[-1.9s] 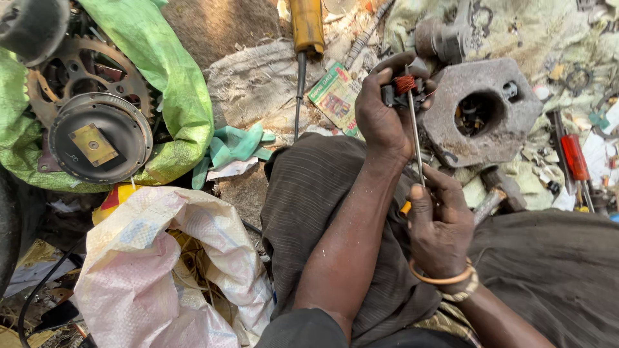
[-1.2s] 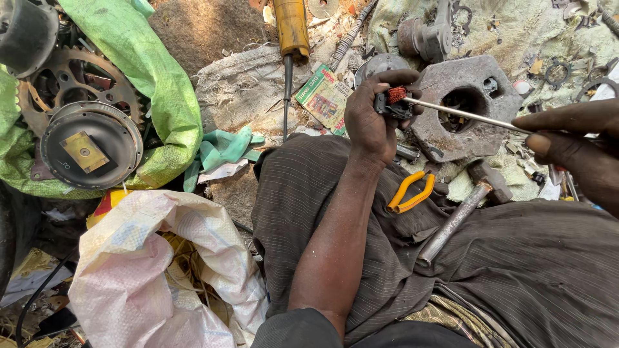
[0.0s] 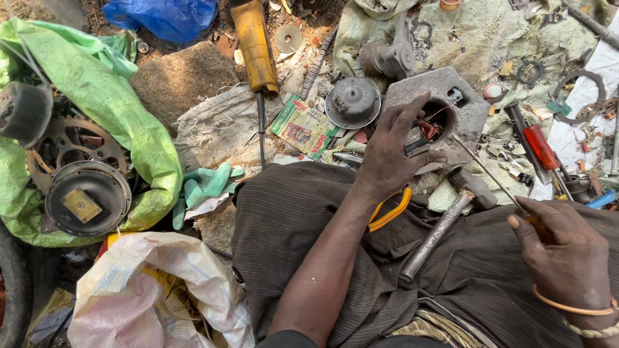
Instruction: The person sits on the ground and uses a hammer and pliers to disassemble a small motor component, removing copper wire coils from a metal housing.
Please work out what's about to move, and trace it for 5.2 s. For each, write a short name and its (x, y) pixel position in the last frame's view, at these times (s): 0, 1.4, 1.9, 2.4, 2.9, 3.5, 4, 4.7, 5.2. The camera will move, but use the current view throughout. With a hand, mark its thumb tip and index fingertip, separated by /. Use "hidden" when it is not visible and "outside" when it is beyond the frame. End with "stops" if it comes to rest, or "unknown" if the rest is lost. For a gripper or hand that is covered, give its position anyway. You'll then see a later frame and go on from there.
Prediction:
small black motor part with copper coil: (421, 138) (419, 151) (413, 152) (414, 152) (407, 155) (407, 155) (404, 149) hidden hidden
long screwdriver with orange handle: (508, 195) (450, 190) (469, 167) (562, 160) (565, 137) stops
yellow-handled pliers: (397, 205) (397, 205) (397, 205) (397, 205) (377, 212) (407, 219) stops
steel chisel: (352, 160) (352, 160) (352, 160) (352, 160) (372, 167) (366, 146) (402, 101) (429, 141) (434, 155)
metal-handled hammer: (444, 224) (444, 224) (444, 224) (444, 224) (444, 224) (444, 224) (444, 224) (442, 220) (536, 234)
left hand: (445, 162)/(427, 96) (423, 167)/(407, 144) (417, 169)/(404, 135) (432, 161)/(396, 150) (370, 159)/(367, 158) (359, 148)/(354, 149) (417, 116)/(416, 94) (423, 152)/(427, 126) (420, 155)/(434, 134)
right hand: (514, 224)/(523, 204) (461, 221)/(457, 199) (501, 183)/(483, 171) (571, 171)/(568, 164) (376, 222)/(382, 204) (434, 201)/(443, 195) (389, 166)/(429, 130) (431, 214)/(473, 195) (502, 243)/(547, 208)

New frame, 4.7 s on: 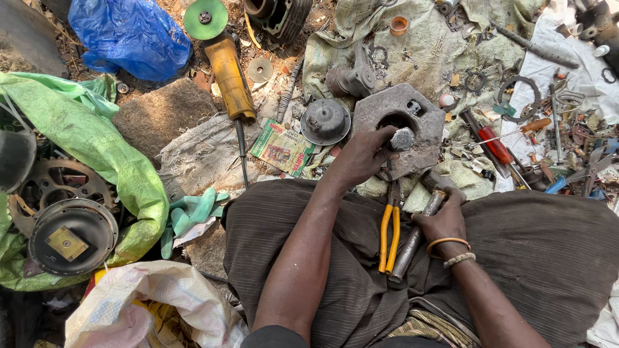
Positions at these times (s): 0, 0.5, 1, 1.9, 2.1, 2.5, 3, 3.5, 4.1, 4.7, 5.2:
steel chisel: (399, 143) (405, 154) (404, 159) (402, 166) (406, 164) (403, 162) (427, 157) (429, 144) (432, 150) (428, 158) (424, 136)
metal-handled hammer: (425, 217) (497, 210) (507, 220) (469, 226) (508, 225) (505, 228) (486, 212) (524, 203) (589, 202) (508, 212) (442, 225)
left hand: (397, 156)/(397, 132) (395, 159)/(404, 138) (394, 163)/(405, 144) (385, 172)/(399, 148) (389, 162)/(400, 142) (390, 163)/(395, 138) (415, 163)/(408, 141) (421, 152)/(411, 129) (423, 150)/(415, 126) (408, 150)/(413, 128) (415, 157)/(403, 128)
right hand: (414, 214)/(449, 192) (474, 224)/(505, 189) (478, 222)/(504, 189) (451, 234)/(469, 198) (474, 231)/(492, 201) (477, 237)/(494, 212) (469, 223)/(483, 199) (503, 208)/(512, 187) (560, 204)/(570, 189) (489, 210)/(491, 198) (444, 199)/(433, 197)

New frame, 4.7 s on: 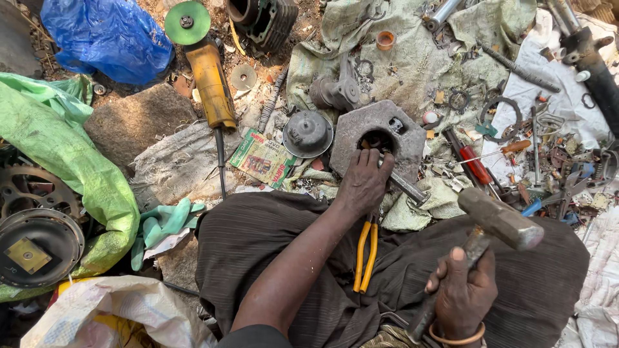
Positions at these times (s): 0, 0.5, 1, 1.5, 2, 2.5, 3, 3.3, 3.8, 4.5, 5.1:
small black motor part with copper coil: hidden hidden (393, 178) (378, 176) (388, 185) (368, 153) (352, 163) (340, 168) (334, 184) (338, 185) (337, 156)
yellow-handled pliers: (368, 240) (368, 240) (368, 240) (368, 240) (368, 240) (364, 240) (394, 264) (377, 263) (368, 253) (366, 247) (401, 174)
steel chisel: (402, 184) (400, 161) (415, 195) (395, 203) (433, 198) (399, 192) stops
metal-handled hammer: (474, 249) (414, 250) (377, 261) stops
left hand: (382, 174)/(388, 153) (389, 182)/(380, 152) (399, 220)/(399, 153) (362, 157)/(391, 175) (380, 163)/(383, 187) (360, 143)/(375, 143) (334, 140)/(361, 148) (327, 147)/(359, 153) (328, 165)/(356, 172) (340, 158)/(359, 169) (320, 139)/(335, 136)
right hand: (454, 249)/(458, 234) (417, 225)/(407, 221) (415, 205)/(423, 187) (390, 219)/(406, 193) (437, 213)/(445, 192) (346, 225)/(373, 212) (378, 266)/(376, 249) (376, 266)/(360, 246) (370, 257)/(350, 240) (350, 261)/(348, 263) (405, 179)/(410, 165)

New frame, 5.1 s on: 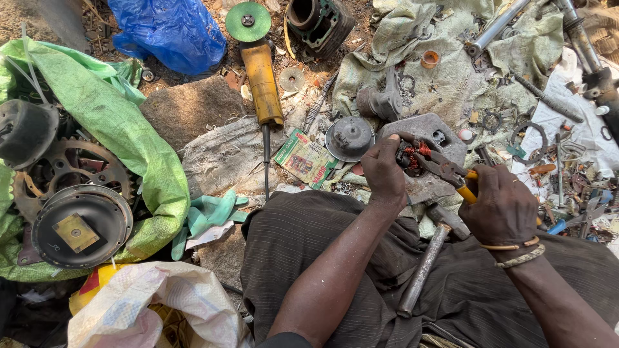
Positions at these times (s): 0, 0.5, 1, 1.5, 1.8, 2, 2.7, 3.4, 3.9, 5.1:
small black motor part with copper coil: (411, 158) (414, 158) (420, 187) (420, 190) (424, 200) (427, 195) (432, 162) (416, 196) (414, 199) (413, 148)
yellow-handled pliers: (464, 182) (453, 221) (460, 244) (454, 243) (453, 247) (455, 244) (491, 185) (442, 243) (445, 242) (438, 193)
left hand: (395, 140)/(411, 138) (401, 131)/(420, 138) (431, 153)/(444, 173) (435, 159)/(441, 180) (437, 168)/(449, 187) (440, 161)/(450, 187) (414, 130)/(435, 141) (428, 157)/(436, 182) (436, 167)/(435, 173) (388, 127)/(409, 132)
right hand: (469, 186)/(480, 172) (440, 229)/(442, 208) (459, 249)/(448, 241) (459, 252)/(433, 237) (456, 249)/(422, 244) (448, 249)/(430, 257) (487, 185)/(503, 171) (445, 251)/(421, 237) (437, 249)/(423, 229) (424, 199)/(441, 160)

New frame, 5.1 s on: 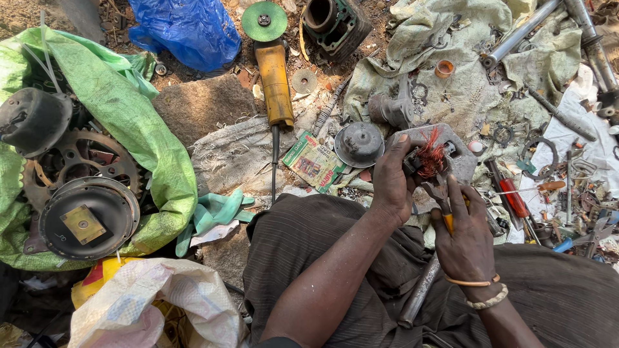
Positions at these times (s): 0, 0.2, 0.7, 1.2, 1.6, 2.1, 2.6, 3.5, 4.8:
small black motor part with copper coil: (425, 160) (434, 160) (433, 172) (434, 182) (441, 168) (419, 161) (455, 193) (461, 220) (461, 207)
yellow-handled pliers: (449, 210) (444, 212) (441, 238) (433, 251) (457, 242) (452, 255) (408, 256) stops
left hand: (401, 138)/(422, 145) (410, 139)/(425, 146) (421, 158)/(436, 157) (426, 163)/(455, 172) (433, 144)/(453, 152) (440, 150)/(442, 152) (453, 161)/(474, 180) (475, 201)/(479, 196) (471, 187)/(456, 181)
right hand: (432, 213)/(452, 175) (429, 208)/(448, 175) (425, 232)/(422, 239) (433, 255)/(406, 250) (456, 256)/(429, 234) (457, 264)/(437, 237) (433, 229)/(476, 184) (495, 225)/(452, 199) (505, 194)/(446, 202)

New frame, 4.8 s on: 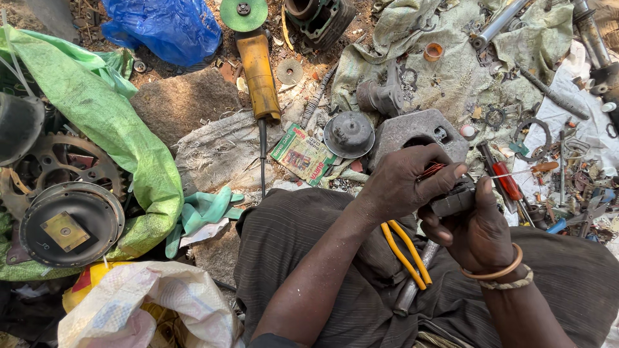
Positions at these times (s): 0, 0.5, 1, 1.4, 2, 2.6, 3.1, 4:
small black motor part with copper coil: (450, 195) (456, 202) (408, 156) (398, 152) (396, 168) (403, 169) (398, 175) (373, 149)
yellow-handled pliers: (399, 244) (399, 244) (397, 241) (424, 243) (424, 249) (430, 247) (428, 226) (424, 180)
left hand: (458, 175)/(444, 169) (461, 189)/(467, 180) (432, 153)/(422, 149) (391, 126)/(407, 138) (409, 160)/(399, 159) (384, 156)/(423, 111) (398, 134)/(411, 153) (351, 116)/(381, 117)
right hand: (494, 180)/(435, 191) (489, 174)/(448, 204) (386, 233)/(408, 217) (425, 237)/(407, 245) (443, 264)/(416, 237) (440, 248)/(398, 245) (405, 243)/(407, 239) (421, 186)/(435, 164)

